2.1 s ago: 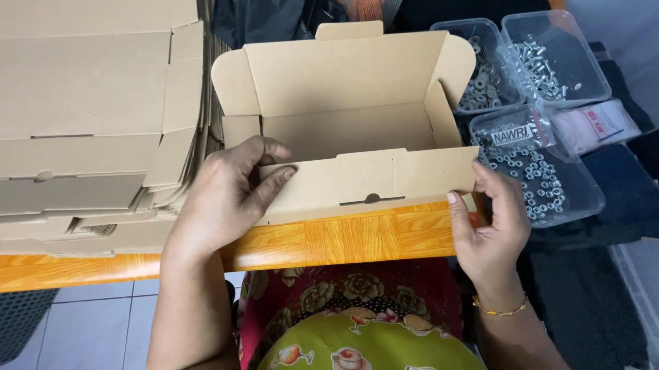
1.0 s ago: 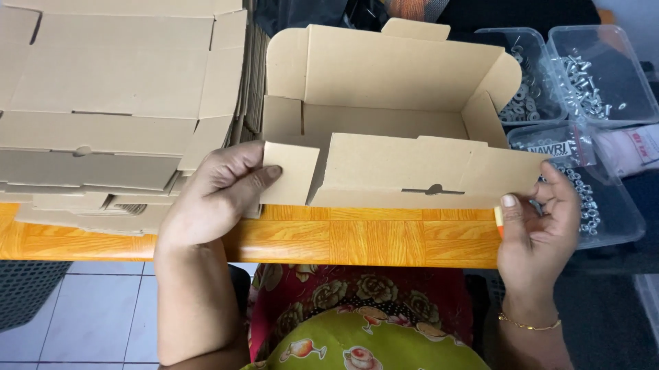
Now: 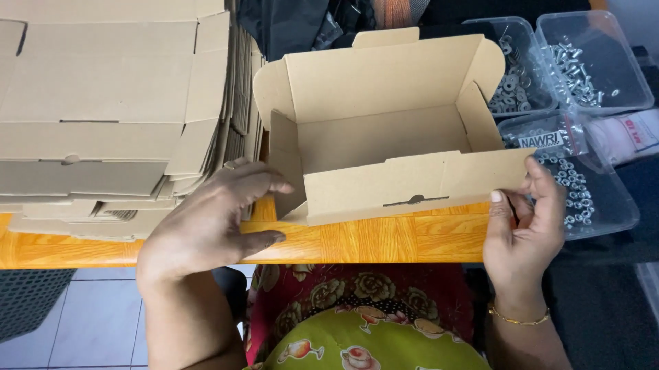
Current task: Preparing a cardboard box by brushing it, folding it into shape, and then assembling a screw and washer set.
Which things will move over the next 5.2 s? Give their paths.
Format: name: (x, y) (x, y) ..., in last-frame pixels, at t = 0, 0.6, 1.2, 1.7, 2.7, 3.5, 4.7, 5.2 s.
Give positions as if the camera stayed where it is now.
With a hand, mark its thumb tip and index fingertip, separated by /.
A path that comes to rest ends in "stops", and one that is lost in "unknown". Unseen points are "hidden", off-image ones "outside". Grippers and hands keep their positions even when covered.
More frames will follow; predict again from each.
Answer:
open cardboard mailer box: (381, 136) (383, 132) (380, 130) (381, 133) (383, 134) (377, 135) (392, 145) (390, 144)
left hand: (279, 240)/(293, 195) (317, 239)/(311, 181) (315, 196)/(317, 153) (353, 213)/(338, 214) (356, 214)/(350, 217) (390, 214)/(361, 205) (426, 220)/(382, 167) (424, 213)/(387, 150)
right hand: (500, 195)/(531, 164) (478, 202)/(511, 169) (464, 205)/(486, 174) (461, 206)/(473, 178) (420, 203)/(445, 194) (399, 189)/(395, 173) (443, 81)/(443, 76) (439, 75)/(443, 73)

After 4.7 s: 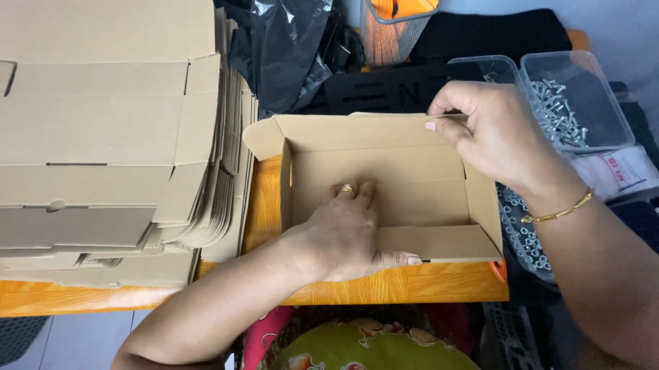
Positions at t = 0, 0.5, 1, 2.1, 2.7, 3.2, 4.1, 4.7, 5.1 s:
open cardboard mailer box: (383, 185) (381, 186) (378, 184) (370, 186) (368, 198) (367, 181) (372, 178) stops
left hand: (418, 263)/(373, 203) (416, 255)/(378, 187) (408, 247)/(372, 195) (371, 232)/(333, 224) (343, 206)/(321, 214) (355, 203)/(288, 234) (329, 264)/(307, 260) (349, 278)/(352, 215) (352, 277)/(351, 211)
right hand: (432, 124)/(431, 121) (427, 121)/(431, 121) (407, 126)/(409, 123) (397, 128)/(408, 80) (412, 145)/(430, 77) (410, 269)/(415, 260) (387, 256)/(437, 259) (427, 223)/(433, 202) (426, 125)/(420, 89)

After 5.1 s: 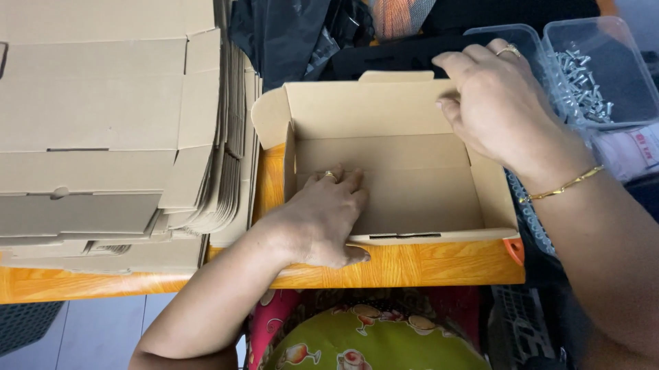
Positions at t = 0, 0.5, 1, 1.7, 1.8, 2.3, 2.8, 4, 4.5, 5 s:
open cardboard mailer box: (387, 160) (389, 163) (367, 158) (381, 158) (381, 157) (391, 179) (388, 171) (380, 161) stops
left hand: (366, 261)/(363, 194) (370, 268)/(367, 200) (373, 252)/(378, 178) (380, 223)/(400, 192) (373, 228)/(389, 225) (381, 262)/(390, 270) (341, 266)/(342, 278) (339, 215)/(319, 187) (345, 219)/(324, 174) (349, 221)/(337, 182)
right hand: (443, 101)/(437, 62) (443, 109)/(446, 94) (470, 81)/(467, 83) (484, 88)/(482, 92) (489, 84)/(486, 85) (459, 118)/(460, 112) (484, 98)/(472, 84) (420, 204)/(424, 164) (406, 203)/(404, 157) (414, 251)/(411, 231)

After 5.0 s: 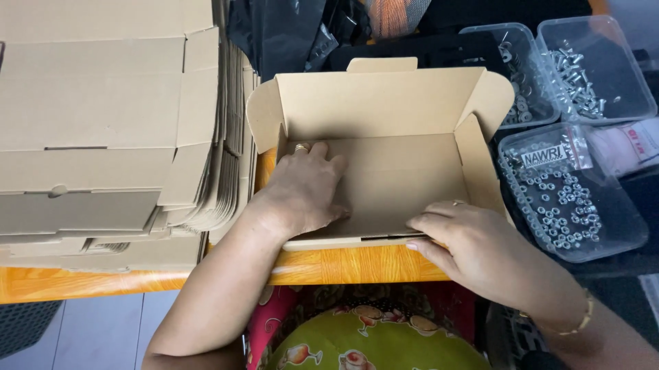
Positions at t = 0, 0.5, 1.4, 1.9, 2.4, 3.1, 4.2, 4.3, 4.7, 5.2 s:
left hand: (347, 216)/(335, 177) (374, 228)/(350, 221) (335, 239)/(319, 230) (351, 253)/(322, 239) (367, 166)/(362, 164) (398, 151)/(395, 123) (445, 157)/(451, 144) (444, 158)/(449, 144) (453, 161)/(451, 142) (456, 131)/(469, 124)
right hand: (411, 245)/(408, 225) (409, 234)/(435, 240) (411, 236)/(445, 228) (411, 236)/(437, 236) (484, 199)/(487, 205) (570, 115)/(557, 90) (564, 91)/(568, 86) (567, 86)/(573, 85) (595, 58)/(587, 52) (459, 125)/(466, 116)

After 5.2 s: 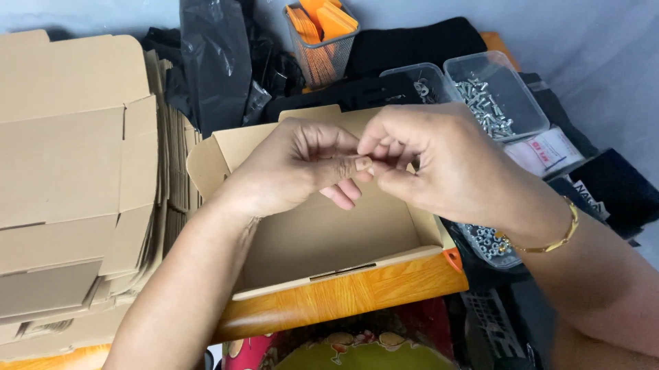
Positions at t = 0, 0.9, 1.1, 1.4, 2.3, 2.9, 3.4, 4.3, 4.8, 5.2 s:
silver screw: (371, 161) (334, 130) (335, 129) (334, 130) (349, 149) (346, 154) (350, 159) (338, 160) (338, 156) (347, 155)
flat metal washer: hidden hidden hidden hidden (357, 142) (346, 152) (350, 161) (339, 160) (338, 161) (345, 159)
left hand: (365, 173)/(376, 165) (331, 141)/(336, 131) (332, 141)/(335, 130) (333, 140)/(335, 131) (347, 160)/(348, 149) (351, 157)/(351, 153) (346, 157)/(351, 139) (330, 153)/(347, 148) (329, 156)/(347, 155) (346, 156)/(351, 152)
right hand: (363, 170)/(363, 163) (448, 103)/(429, 89) (449, 105)/(422, 91) (444, 113)/(437, 117) (358, 145)/(350, 132) (353, 147)/(352, 147) (347, 156)/(347, 150) (399, 186)/(397, 171) (482, 225)/(477, 201) (485, 216)/(481, 216)

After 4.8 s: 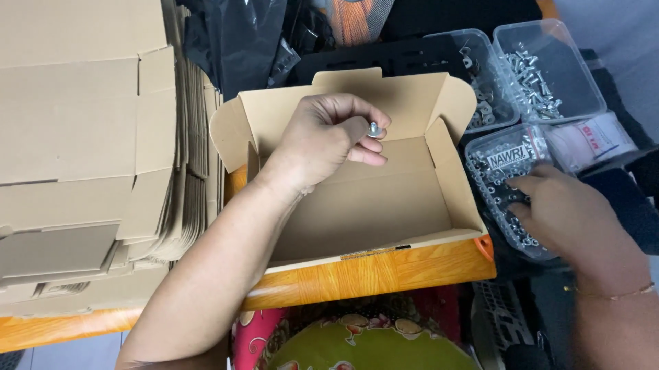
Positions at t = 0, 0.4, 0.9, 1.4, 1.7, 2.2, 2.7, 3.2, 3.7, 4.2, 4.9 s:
silver screw: (374, 127) (383, 127) (390, 132) (397, 146) (395, 150) (391, 152) (397, 154) (399, 155) (397, 159) (394, 159) (401, 151)
flat metal washer: (374, 133) (382, 131) (387, 137) (392, 151) (392, 153) (390, 153) (395, 155) (397, 156) (395, 160) (392, 160) (398, 153)
small hex nut: hidden hidden (506, 161) (410, 146) (399, 150) (392, 153) (399, 153) (403, 154) (401, 160) (396, 159) (404, 151)
left hand: (364, 127)/(385, 127) (383, 128)/(388, 124) (384, 134)/(392, 131) (390, 155)/(401, 145) (393, 161)/(406, 152) (380, 160)/(398, 155) (391, 164)/(404, 156) (399, 168)/(408, 157) (390, 168)/(404, 161) (383, 166)/(403, 164) (410, 162)/(402, 153)
right hand: (513, 212)/(510, 186) (516, 202)/(512, 202) (517, 160)/(504, 148) (416, 145)/(413, 136) (403, 149)/(395, 136) (396, 149)/(391, 143) (396, 160)/(399, 148) (399, 163)/(405, 156) (404, 164)/(401, 153) (403, 161)/(392, 148) (405, 154)/(403, 143)

